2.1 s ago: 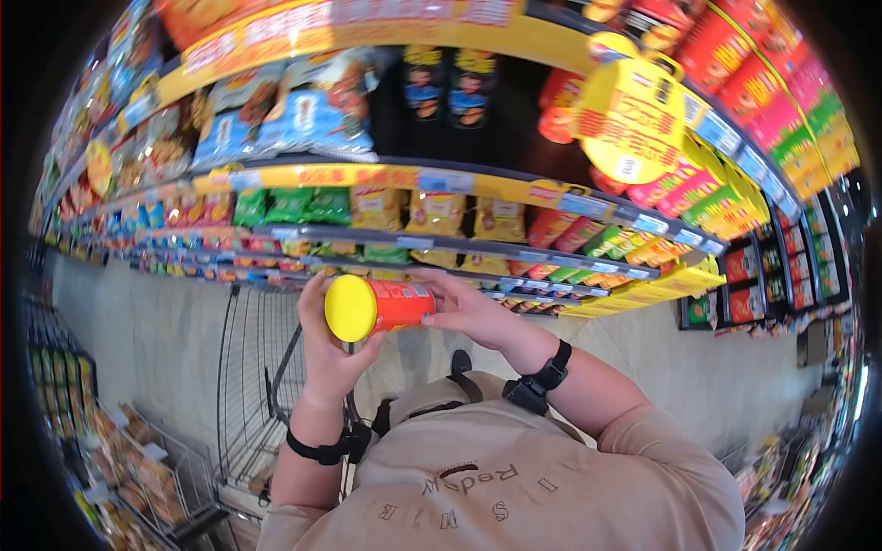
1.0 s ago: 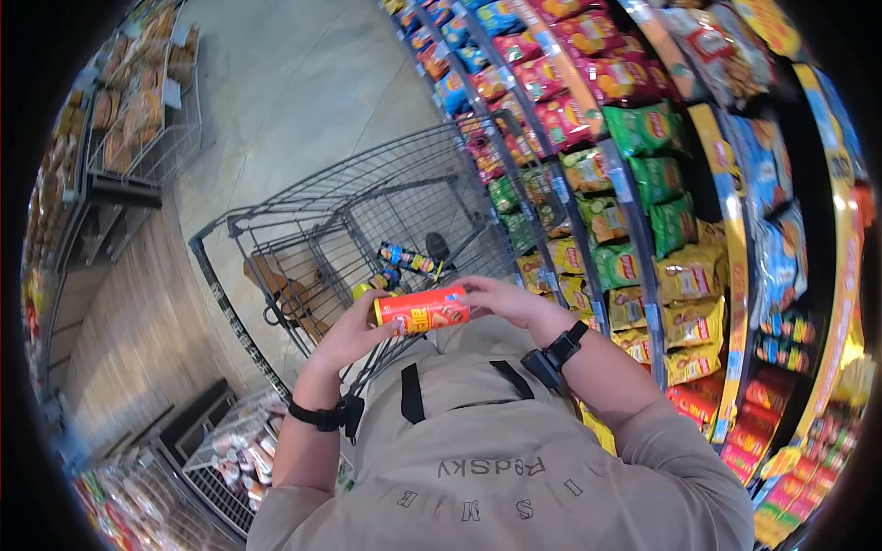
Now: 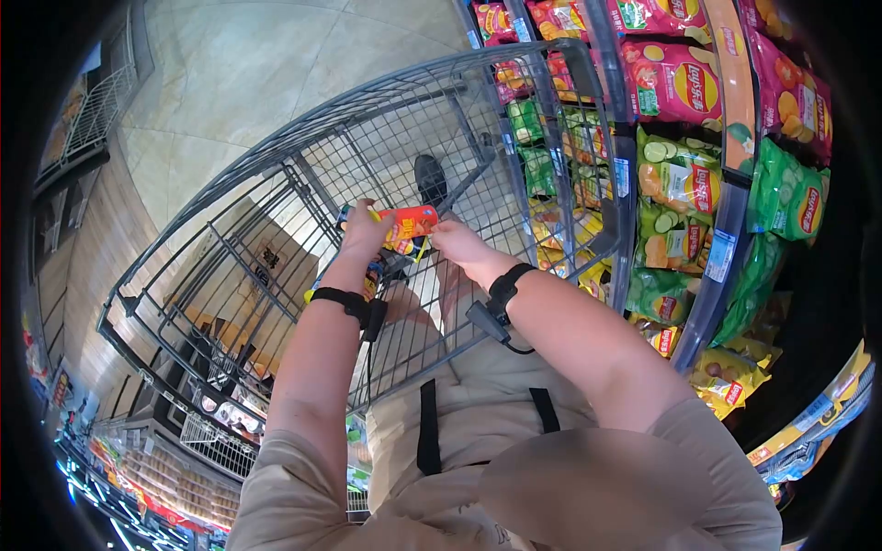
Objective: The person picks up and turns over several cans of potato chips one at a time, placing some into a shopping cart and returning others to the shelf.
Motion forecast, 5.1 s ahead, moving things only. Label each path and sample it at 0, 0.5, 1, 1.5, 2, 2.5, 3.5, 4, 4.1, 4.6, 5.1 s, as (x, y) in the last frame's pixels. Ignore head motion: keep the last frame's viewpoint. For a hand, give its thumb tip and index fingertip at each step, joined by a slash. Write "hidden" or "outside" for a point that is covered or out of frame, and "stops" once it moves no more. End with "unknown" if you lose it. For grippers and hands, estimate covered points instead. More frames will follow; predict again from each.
red chip can with yellow lid: (405, 222) (389, 211) stops
red chip can with yellow lid: hidden hidden hidden hidden (691, 514) (691, 514) (681, 525) (635, 538) (627, 540) (523, 547) (418, 483)
left hand: (397, 220)/(375, 205) (364, 247)/(356, 229) (310, 381)/(303, 352) (471, 437)/(483, 411) (640, 508)/(652, 500) (677, 520)/(698, 520) (668, 529)/(692, 530) outside outside outside (389, 521)/(366, 473)
right hand: (428, 240)/(423, 237) (443, 239)/(437, 234) (552, 369)/(543, 349) (584, 450)/(580, 436) (619, 500)/(626, 492) (652, 536)/(673, 536) (650, 530)/(670, 531) (630, 532)/(661, 525) (620, 532)/(653, 527) outside/(541, 534) (455, 506)/(448, 477)

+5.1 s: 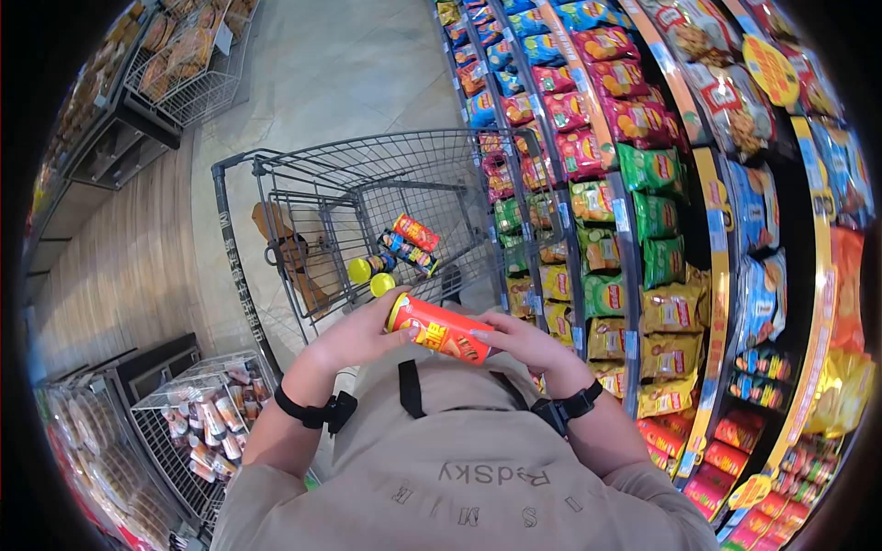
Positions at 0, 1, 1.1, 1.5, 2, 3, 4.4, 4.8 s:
red chip can with yellow lid: (441, 329) (431, 217) stops
black and blue chip can with yellow lid: (371, 266) (371, 266) (371, 266) (371, 266) (374, 255) (381, 260) (712, 432) (744, 444)
left hand: (417, 334)/(407, 293) (417, 208)/(408, 205) (417, 212)/(408, 209) (407, 217)/(401, 214) (375, 265)/(365, 255) (362, 264)/(351, 226) (697, 446)/(725, 396) (716, 453)/(746, 421)
right hand: (475, 335)/(465, 331) (441, 235)/(446, 225) (441, 239)/(445, 226) (444, 233)/(446, 226) (396, 257)/(393, 252) (419, 239)/(415, 249) (689, 450)/(693, 421) (724, 468)/(734, 447)

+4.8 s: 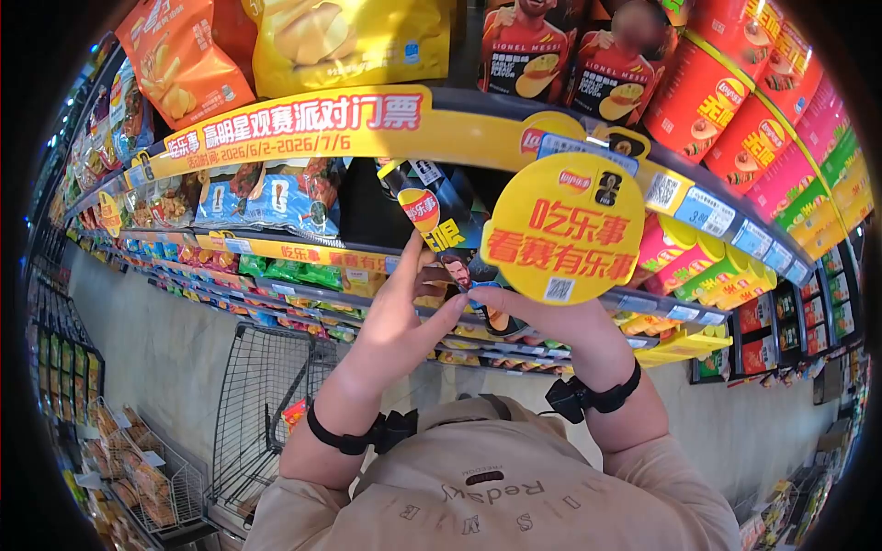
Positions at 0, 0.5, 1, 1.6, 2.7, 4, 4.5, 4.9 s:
black and blue chip can with yellow lid: (444, 241) (444, 204) (407, 200) (369, 209) (368, 206) (368, 206) hidden hidden
left hand: (459, 303)/(421, 224) (446, 244)/(410, 180) (386, 217)/(369, 165) (337, 227)/(343, 179) (331, 260)/(321, 206) (231, 536)/(218, 524) outside/(242, 545) (261, 524)/(255, 515)
right hand: (477, 302)/(482, 244) (466, 240)/(494, 162) (411, 225)/(427, 181) (378, 235)/(394, 193) (404, 230)/(413, 191) (304, 460)/(295, 451) (261, 514)/(253, 506) (270, 485)/(268, 478)

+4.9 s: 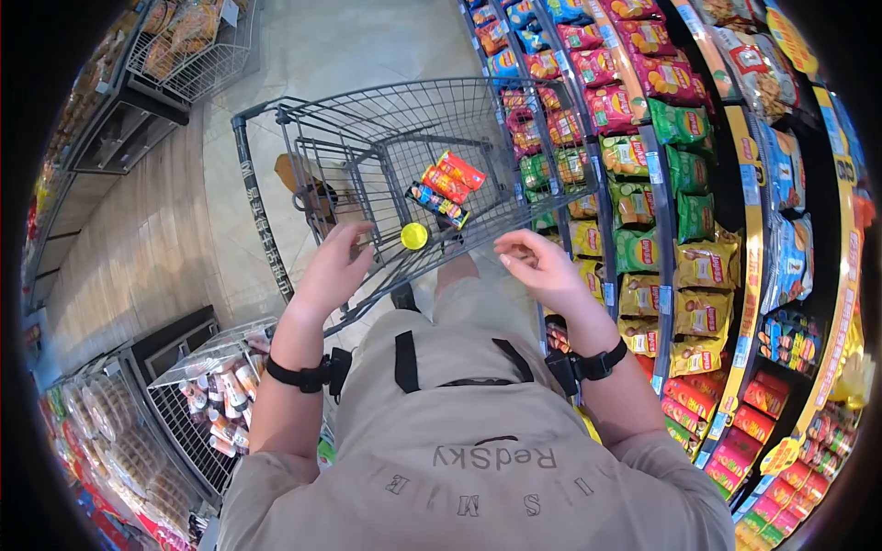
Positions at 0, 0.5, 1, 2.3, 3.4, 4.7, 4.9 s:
black and blue chip can with yellow lid: (438, 205) (438, 205) (436, 201) (409, 190) (498, 243) (742, 432) (742, 439)
left hand: (370, 251)/(371, 229) (407, 181)/(402, 174) (415, 188)/(405, 187) (386, 186)/(368, 173) (406, 269)/(421, 230) (710, 441)/(734, 394) (717, 449)/(746, 406)
right hand: (503, 263)/(499, 247) (461, 193)/(466, 192) (458, 225)/(461, 218) (430, 212)/(428, 208) (587, 282)/(588, 222) (730, 447)/(750, 433) (732, 444)/(747, 424)

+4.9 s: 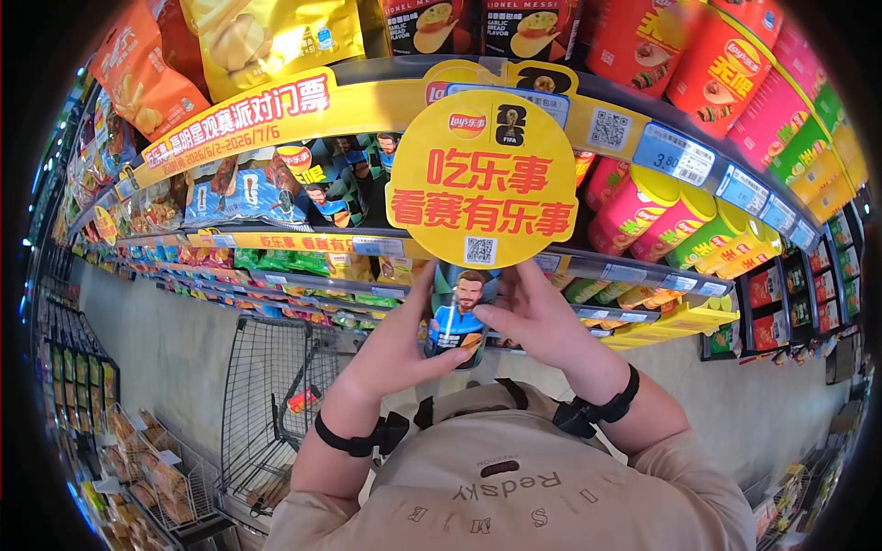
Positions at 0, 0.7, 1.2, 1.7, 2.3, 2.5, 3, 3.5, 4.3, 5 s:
black and blue chip can with yellow lid: (460, 296) (448, 186) (412, 181) (420, 186) (386, 178) (391, 181) (374, 179) stops
left hand: (470, 355)/(430, 258) (445, 270)/(426, 186) (415, 233)/(420, 168) (398, 246)/(406, 191) (375, 276)/(377, 230) (364, 280)/(365, 235) (317, 313)/(316, 269) (310, 409)/(299, 376) (248, 532)/(232, 517) outside
right hand: (477, 312)/(490, 233) (488, 222)/(482, 193) (460, 206)/(462, 174) (450, 225)/(448, 193) (405, 224)/(418, 183) (395, 221)/(410, 182) (397, 224)/(406, 174) (439, 306)/(426, 280) (267, 454)/(275, 456) (247, 509)/(239, 506)

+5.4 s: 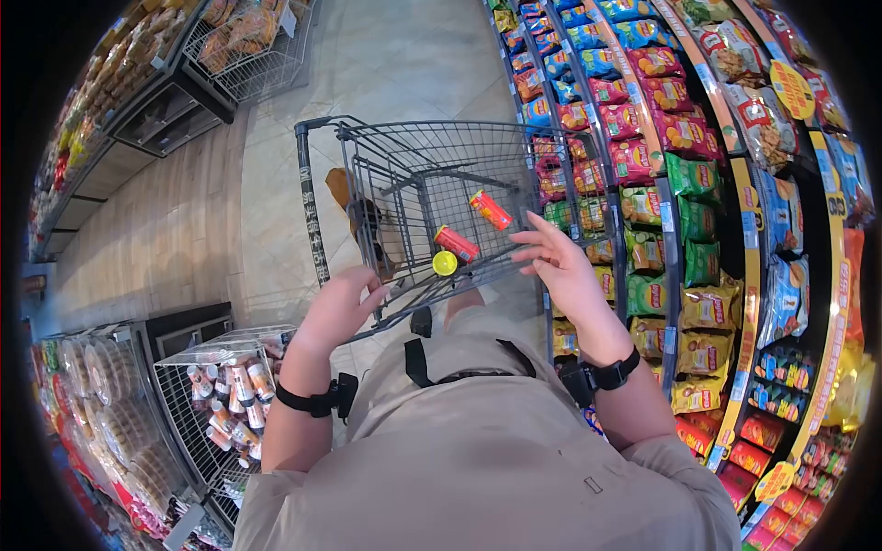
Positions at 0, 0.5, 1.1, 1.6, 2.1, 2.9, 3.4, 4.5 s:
black and blue chip can with yellow lid: (445, 263) (445, 263) (448, 259) (440, 239) (455, 249) (579, 307) (709, 407) (763, 439)
left hand: (383, 292)/(375, 289) (442, 249)/(439, 235) (455, 262)/(437, 253) (445, 236)/(438, 216) (425, 220)/(412, 182) (562, 336)/(552, 306) (686, 423)/(700, 398) (732, 460)/(748, 455)
right hand: (532, 259)/(523, 225) (476, 241)/(467, 235) (464, 253)/(454, 249) (454, 257)/(439, 232) (469, 294)/(458, 260) (582, 339)/(571, 308) (699, 433)/(706, 409) (736, 474)/(743, 462)

